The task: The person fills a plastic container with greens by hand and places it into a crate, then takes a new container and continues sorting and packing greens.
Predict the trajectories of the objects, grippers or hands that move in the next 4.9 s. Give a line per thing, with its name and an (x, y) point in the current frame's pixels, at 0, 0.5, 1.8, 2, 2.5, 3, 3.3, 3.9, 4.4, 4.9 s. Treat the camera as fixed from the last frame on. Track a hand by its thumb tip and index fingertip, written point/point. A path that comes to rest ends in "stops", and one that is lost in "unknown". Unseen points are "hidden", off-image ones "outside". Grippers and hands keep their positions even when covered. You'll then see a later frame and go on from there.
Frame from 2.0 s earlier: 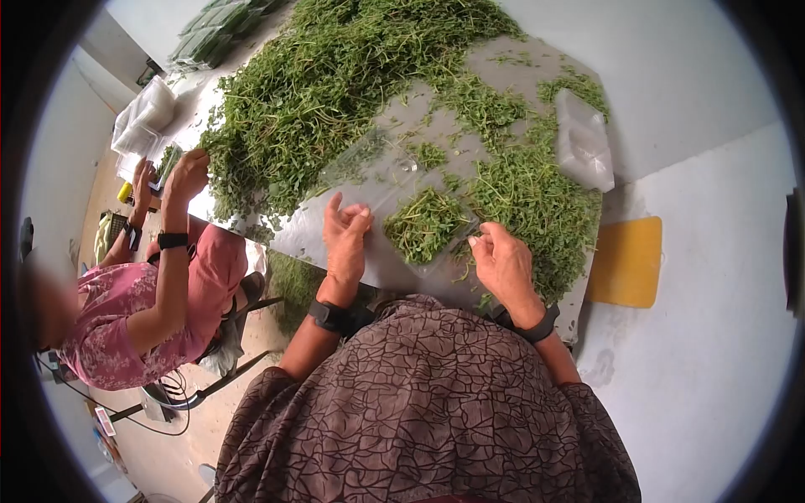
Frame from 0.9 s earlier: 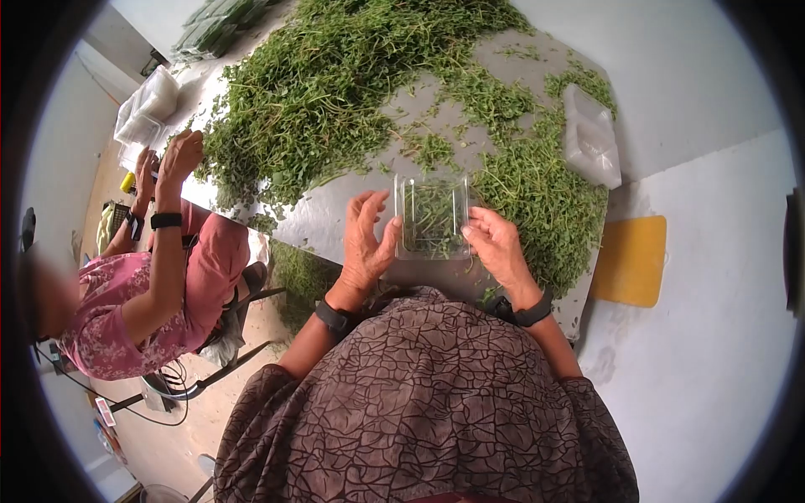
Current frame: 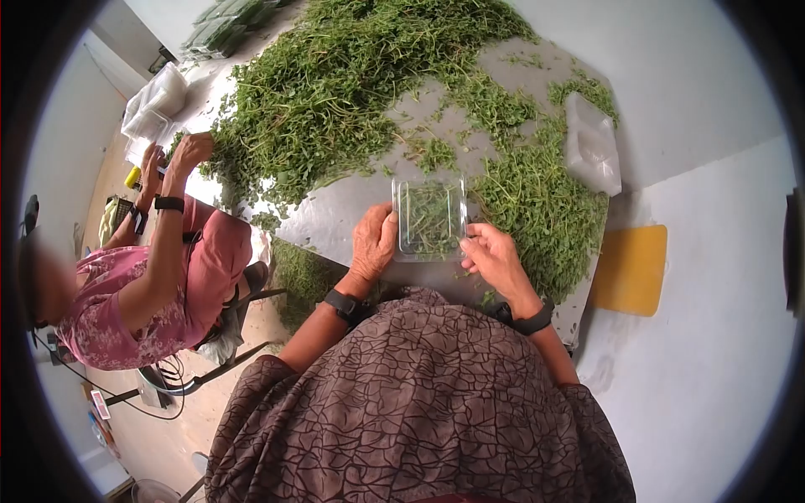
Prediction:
clear plastic clamshell filled with greens: (430, 219) (435, 223) (426, 247) (428, 245) (436, 218) (437, 219) (438, 219) (443, 234) (451, 258) (482, 276)
left hand: (392, 215)/(393, 206) (399, 228)/(402, 230) (397, 198)/(401, 206) (394, 193)/(401, 201) (382, 194)/(389, 189) (381, 208)/(385, 221) (383, 210)/(384, 226) (407, 195)/(410, 190) (425, 210)/(425, 217) (440, 240)/(427, 244)
right hand: (464, 239)/(465, 232) (480, 229)/(473, 235) (470, 230)/(464, 240) (472, 227)/(468, 237) (484, 224)/(476, 230) (484, 226)/(477, 235) (484, 229)/(477, 236) (489, 233)/(486, 241) (500, 251)/(501, 257) (536, 278)/(541, 281)

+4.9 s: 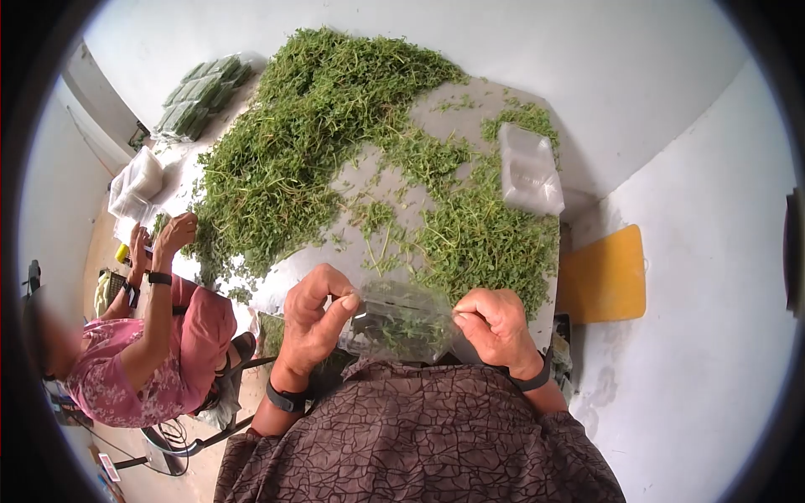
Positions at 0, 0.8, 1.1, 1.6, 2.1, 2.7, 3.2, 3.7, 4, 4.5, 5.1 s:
clear plastic clamshell filled with greens: (400, 322) (402, 327) (407, 329) (423, 343) (522, 360) (559, 394) (566, 380) (565, 367) (565, 367) hidden hidden
left hand: (354, 297)/(345, 301) (365, 299)/(358, 306) (365, 287)/(365, 290) (392, 290)/(389, 294) (441, 297)/(438, 302) (443, 311)/(442, 312) (436, 318)/(442, 320) (436, 320)/(442, 320) (442, 322)/(451, 321) (446, 330)/(450, 326) (385, 285)/(388, 280)
right hand: (457, 315)/(461, 317) (451, 317)/(452, 318) (451, 316)/(450, 318) (462, 340)/(467, 346) (555, 383)/(549, 383) (553, 415)/(550, 415) (558, 395)/(557, 394) (547, 381)/(543, 380) (518, 388)/(514, 387) (514, 393)/(510, 393) (562, 376)/(557, 375)

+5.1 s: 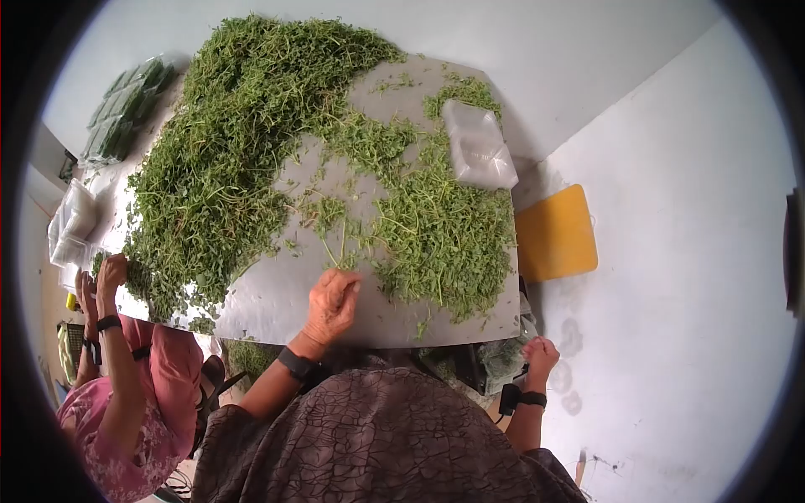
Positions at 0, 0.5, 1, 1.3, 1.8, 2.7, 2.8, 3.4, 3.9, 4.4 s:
left hand: (354, 286)/(358, 281) (330, 298)/(332, 293) (331, 300)/(333, 293) (331, 297)/(332, 292) stops
right hand: (535, 339)/(530, 338) (512, 216)/(519, 203) (472, 176)/(474, 163) (469, 174)/(469, 165) (469, 171)/(468, 166) (482, 179)/(474, 174) (481, 180)/(477, 177) (515, 185)/(507, 177) (515, 187)/(507, 182) (518, 188)/(513, 181)

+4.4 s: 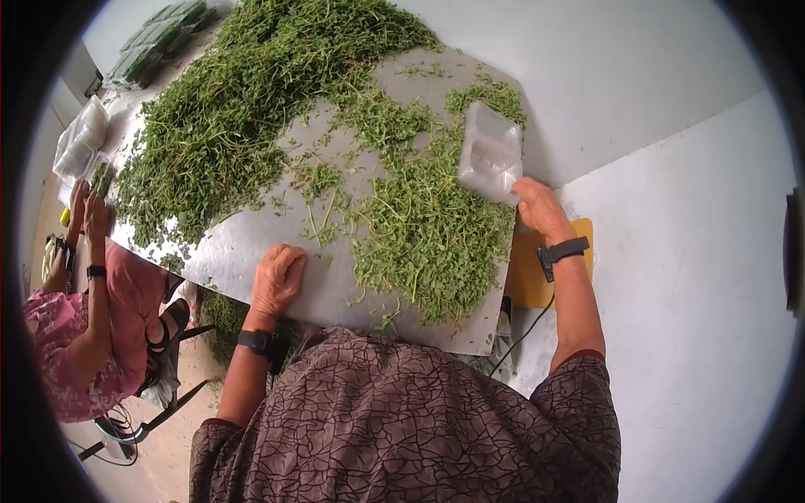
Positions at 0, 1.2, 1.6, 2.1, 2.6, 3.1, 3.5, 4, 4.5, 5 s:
right hand: (524, 201)/(520, 192) (515, 202)/(524, 190) (484, 177)/(488, 164) (475, 171)/(477, 170) (477, 170)/(480, 174) (478, 175)/(472, 173) (478, 179)/(478, 180) (475, 179)/(473, 176) (483, 184)/(470, 175) (482, 183)/(475, 180)

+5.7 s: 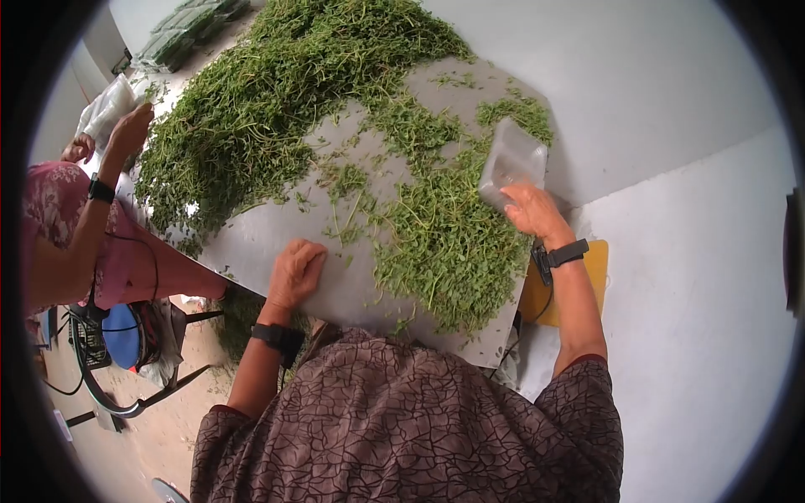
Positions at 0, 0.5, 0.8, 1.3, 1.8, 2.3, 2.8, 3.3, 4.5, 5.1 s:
stack of clear plastic clamshells: (513, 163) (518, 166) (460, 163) (394, 207) (378, 217) (382, 230) (399, 239) (403, 235) (403, 235) (387, 222)
empty clear plastic clamshell: hidden hidden hidden hidden hidden hidden hidden hidden (420, 240) (436, 200)
left hand: (319, 257)/(323, 252) (318, 238)/(323, 235) (354, 195)/(394, 207) (334, 203)/(400, 206) (317, 203)/(385, 204) (322, 215)/(386, 214) (335, 216)/(404, 220) (344, 208)/(407, 221) (344, 211)/(409, 225) (326, 210)/(388, 219)
right hand: (510, 205)/(505, 194) (529, 184)/(531, 176) (485, 197)/(491, 190) (408, 266)/(409, 253) (435, 272)/(433, 255) (433, 290)/(432, 279) (466, 289)/(467, 286) (459, 301)/(457, 281) (453, 285)/(471, 291) (482, 274)/(501, 281)

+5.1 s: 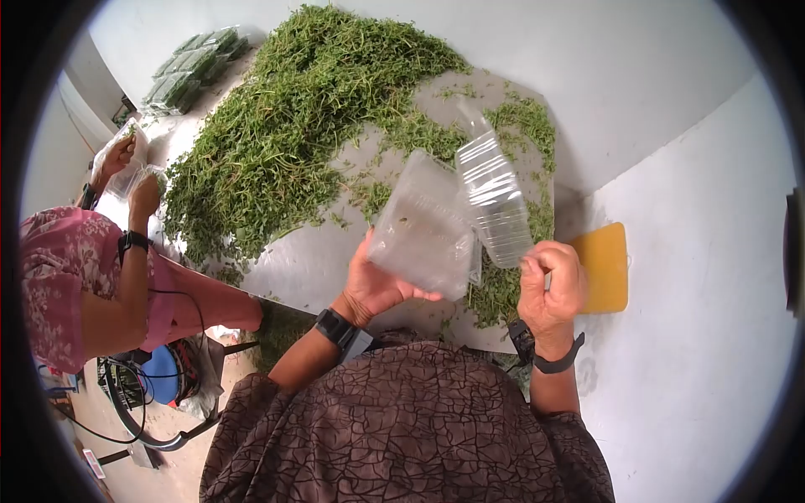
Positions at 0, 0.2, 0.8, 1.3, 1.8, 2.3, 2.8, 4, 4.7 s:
stack of clear plastic clamshells: (424, 228) (384, 214) (308, 197) (344, 201) (402, 215) (438, 238) (500, 217) (533, 173) (533, 173)
empty clear plastic clamshell: (492, 186) (509, 176) (410, 202) (417, 204) stops
left hand: (369, 223)/(424, 225) (330, 226)/(384, 216) (254, 232)/(311, 202) (280, 232)/(333, 206) (334, 237)/(379, 226) (369, 263)/(404, 238) (426, 250)/(437, 220) (356, 273)/(362, 251) (357, 283)/(357, 270)
right hand: (518, 256)/(535, 259) (539, 244)/(553, 246) (459, 265)/(456, 259) (444, 273)/(449, 245) (501, 256)/(457, 236) (498, 267)/(470, 247) (545, 251)/(522, 227) (571, 209)/(571, 205) (474, 199)/(484, 173)

